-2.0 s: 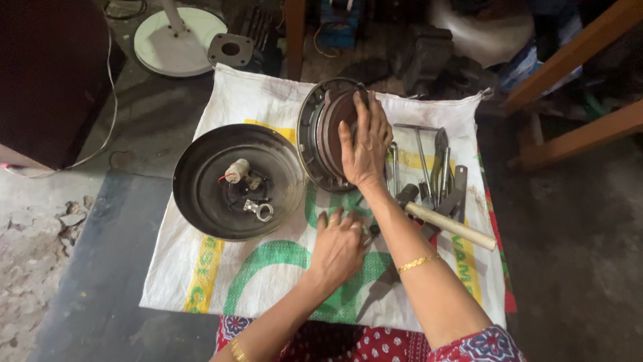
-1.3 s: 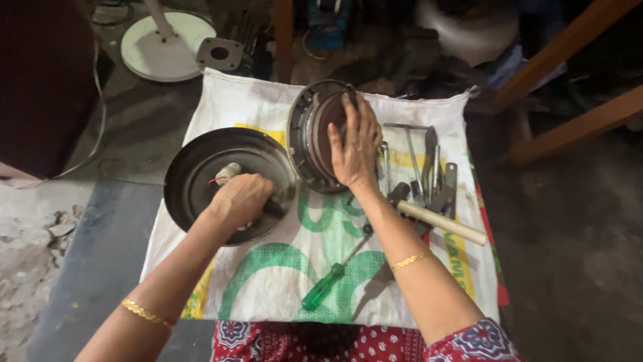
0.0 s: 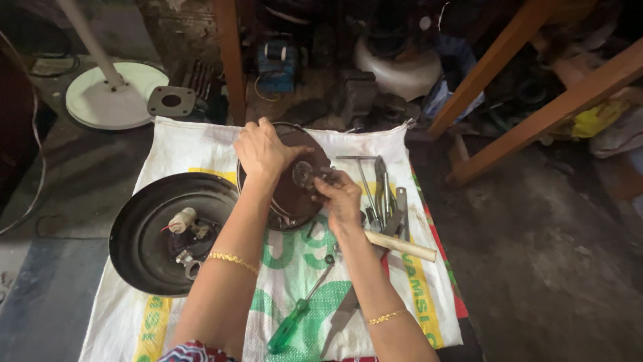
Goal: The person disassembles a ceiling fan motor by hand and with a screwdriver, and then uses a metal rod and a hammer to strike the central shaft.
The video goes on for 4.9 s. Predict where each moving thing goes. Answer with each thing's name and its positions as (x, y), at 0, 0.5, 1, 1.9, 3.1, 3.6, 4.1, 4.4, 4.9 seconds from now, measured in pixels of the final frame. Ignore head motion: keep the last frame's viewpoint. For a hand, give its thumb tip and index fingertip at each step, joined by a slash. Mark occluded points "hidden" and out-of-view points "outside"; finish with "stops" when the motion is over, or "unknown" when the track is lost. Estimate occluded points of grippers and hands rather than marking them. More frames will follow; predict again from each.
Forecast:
small dark metal bolt: (328, 177) (349, 139) (356, 160) (351, 159) (344, 164) (345, 160) (346, 156) (346, 153) hidden
right hand: (318, 182)/(323, 172) (341, 140)/(345, 137) (346, 160)/(350, 156) (338, 158)/(344, 153) (339, 161)/(341, 156) (337, 151)/(345, 162) (337, 153)/(340, 157) (340, 156)/(344, 156) (336, 145)/(345, 163)

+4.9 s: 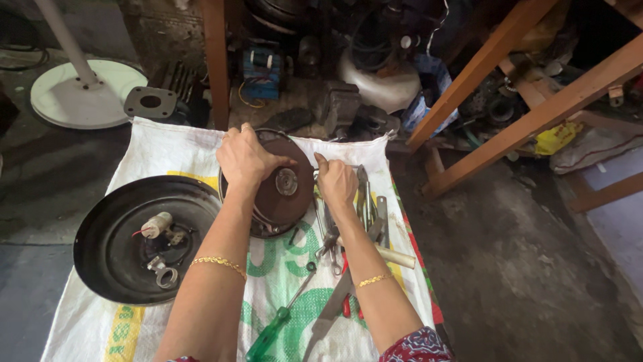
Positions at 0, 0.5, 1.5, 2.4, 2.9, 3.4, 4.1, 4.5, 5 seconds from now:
left hand: (292, 164)/(249, 137) (291, 164)/(247, 137) (291, 165)/(248, 137) (292, 165)/(247, 136) (291, 164)/(246, 137) (291, 164)/(247, 135) (292, 163)/(248, 136) (293, 161)/(250, 135) (287, 164)/(235, 120)

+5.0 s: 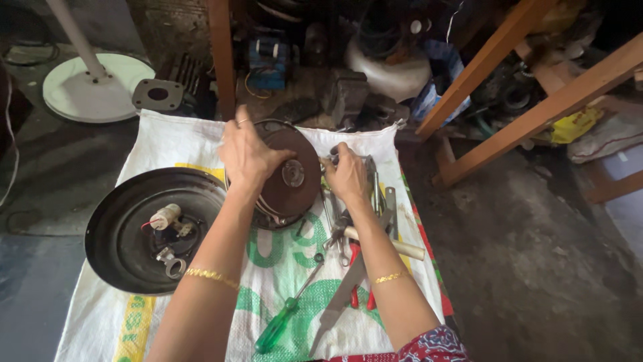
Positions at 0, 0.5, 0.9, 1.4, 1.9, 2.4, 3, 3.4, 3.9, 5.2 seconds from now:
left hand: (292, 154)/(239, 111) (292, 154)/(240, 144) stops

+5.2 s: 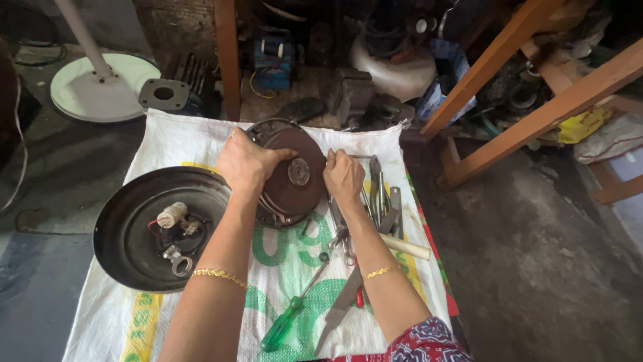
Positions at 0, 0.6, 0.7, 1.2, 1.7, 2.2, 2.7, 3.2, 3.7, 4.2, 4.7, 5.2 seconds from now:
small black ring washer: (323, 256) (323, 256) (323, 256) (323, 256) (323, 256) (323, 256) (323, 256) (323, 256) (323, 256) (323, 256) (311, 250) hidden
left hand: (294, 155)/(244, 144) (294, 156)/(244, 143) (294, 155)/(244, 142) (294, 155)/(245, 143) (294, 155)/(244, 142) (294, 157)/(247, 145) (293, 155)/(242, 143) (293, 160)/(230, 140) (242, 144)/(231, 151) (316, 263)/(308, 247) (317, 254)/(303, 248) (308, 239)/(302, 237)
right hand: (329, 149)/(335, 161) (326, 149)/(334, 164) (324, 150)/(332, 168) (328, 149)/(333, 163) (329, 151)/(333, 165) (329, 153)/(333, 165) (329, 155)/(336, 161) (324, 157)/(332, 161) (315, 144)/(330, 146) (285, 151)/(299, 129) stops

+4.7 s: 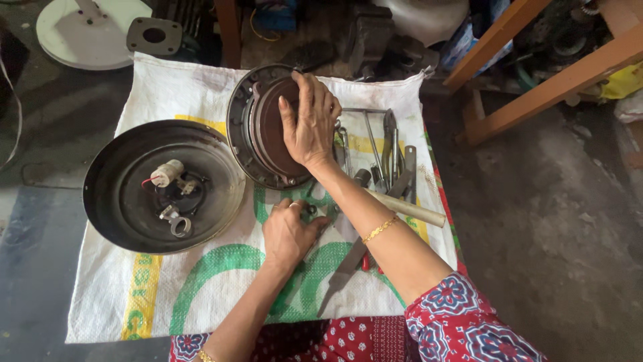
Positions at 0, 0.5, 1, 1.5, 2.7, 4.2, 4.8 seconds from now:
left hand: (318, 214)/(304, 207) (309, 197)/(303, 195) (310, 196)/(308, 191) (313, 200)/(310, 196) (300, 112)/(231, 66) (271, 68)/(247, 62) (269, 64)/(244, 59)
right hand: (282, 100)/(298, 72) (280, 99)/(297, 72) (303, 96)/(318, 70) (322, 128)/(332, 126) (333, 130)/(333, 125) (337, 104)/(343, 110) (338, 105)/(344, 114)

